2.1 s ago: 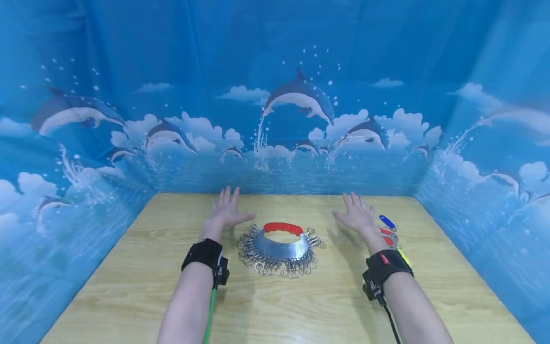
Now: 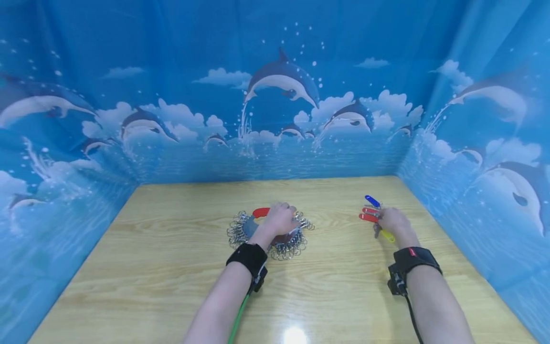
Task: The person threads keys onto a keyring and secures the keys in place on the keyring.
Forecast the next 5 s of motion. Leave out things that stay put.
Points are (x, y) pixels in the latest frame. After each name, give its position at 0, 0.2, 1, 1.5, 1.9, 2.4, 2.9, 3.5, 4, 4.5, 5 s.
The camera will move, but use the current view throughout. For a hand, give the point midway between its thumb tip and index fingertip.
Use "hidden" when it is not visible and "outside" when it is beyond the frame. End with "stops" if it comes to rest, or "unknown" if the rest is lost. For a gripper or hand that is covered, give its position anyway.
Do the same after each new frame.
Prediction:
key with red tag: (372, 211) (372, 211) (374, 213) (372, 214) (369, 218) (361, 218) (333, 212) (324, 237) (321, 234) stops
left hand: (295, 218) (304, 221) (304, 228) (308, 230) (310, 233) (309, 232) (306, 227) (303, 228) (303, 228) (300, 227) (298, 227)

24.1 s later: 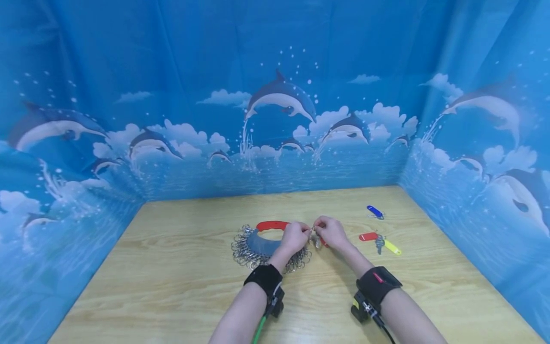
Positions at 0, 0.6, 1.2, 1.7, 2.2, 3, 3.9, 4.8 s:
key with red tag: (320, 242) (319, 243) (326, 243) (330, 247) (325, 240) (324, 240) (324, 239) (334, 245)
left hand: (308, 234) (308, 236) (313, 237) (308, 243) (306, 253) (311, 251) (301, 242) (302, 243)
right hand: (314, 228) (312, 231) (318, 232) (322, 239) (324, 242) (323, 241) (322, 238) (375, 232)

